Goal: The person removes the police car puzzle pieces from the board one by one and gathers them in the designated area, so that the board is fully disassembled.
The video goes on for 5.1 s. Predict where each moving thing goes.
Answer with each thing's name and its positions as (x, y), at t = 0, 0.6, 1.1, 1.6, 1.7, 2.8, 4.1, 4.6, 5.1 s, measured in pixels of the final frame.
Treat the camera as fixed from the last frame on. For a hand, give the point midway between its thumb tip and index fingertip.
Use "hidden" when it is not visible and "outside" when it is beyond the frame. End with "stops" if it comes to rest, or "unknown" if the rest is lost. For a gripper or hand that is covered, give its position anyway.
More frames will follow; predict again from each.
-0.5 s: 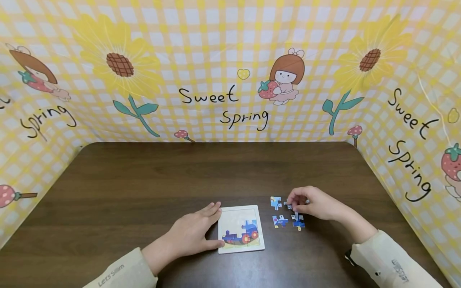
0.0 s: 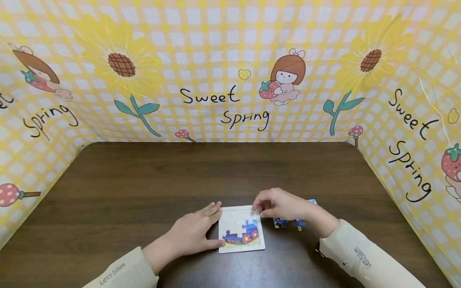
light blue puzzle piece: (251, 226) (250, 226) (250, 226) (250, 225) (250, 225) (251, 224) (300, 210) (319, 218) (321, 222)
right hand: (249, 212) (239, 228) (238, 231) (239, 230) (239, 230) (241, 218) (288, 205) (305, 212) (309, 215)

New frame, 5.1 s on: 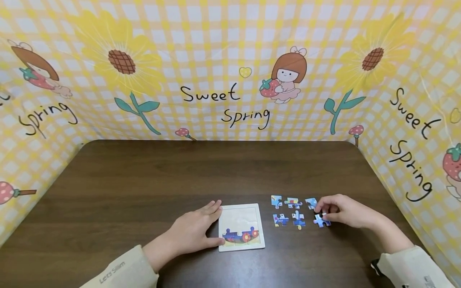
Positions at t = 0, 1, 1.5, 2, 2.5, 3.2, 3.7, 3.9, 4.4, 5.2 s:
corner puzzle piece with dark blue car body: (229, 236) (229, 236) (229, 236) (229, 237) (229, 237) (229, 237) (229, 237) (229, 237) (237, 229) (270, 230)
right hand: (310, 214) (261, 209) (235, 225) (225, 232) (225, 233) (225, 231) (223, 232) (221, 231) (230, 222) (262, 223)

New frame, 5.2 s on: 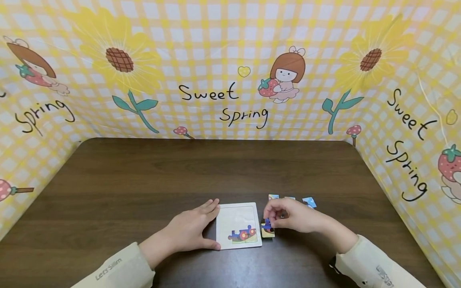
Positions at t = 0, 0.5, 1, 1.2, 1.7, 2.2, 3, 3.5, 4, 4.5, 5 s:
corner puzzle piece with dark blue car body: (267, 229) (279, 236) stops
edge puzzle piece with red wheel: (240, 236) (240, 236) (240, 236) (240, 236) (240, 236) (241, 236) (241, 236) (240, 237) (240, 236) (250, 234) (271, 229)
right hand: (259, 222) (270, 230) (274, 222) (269, 220) (243, 223) (238, 230) (237, 231) (235, 233) (235, 231) (246, 228) (265, 224)

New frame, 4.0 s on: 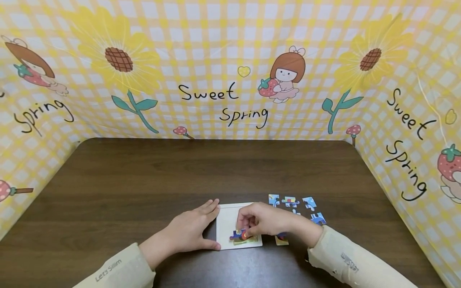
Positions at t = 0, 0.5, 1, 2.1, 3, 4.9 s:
edge puzzle piece with red wheel: (241, 236) (251, 233) (271, 229) (301, 235) stops
right hand: (235, 231) (246, 228) (265, 224) (295, 230) (269, 220) (243, 227)

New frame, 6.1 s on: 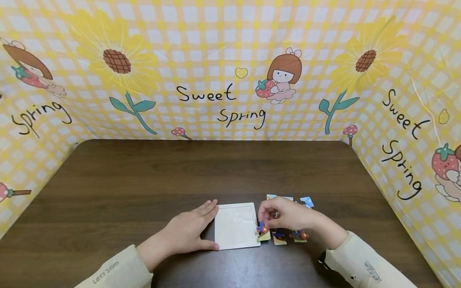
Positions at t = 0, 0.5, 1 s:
corner puzzle piece with red wheel: (263, 231) (282, 228) hidden
right hand: (256, 224) (274, 220) unknown

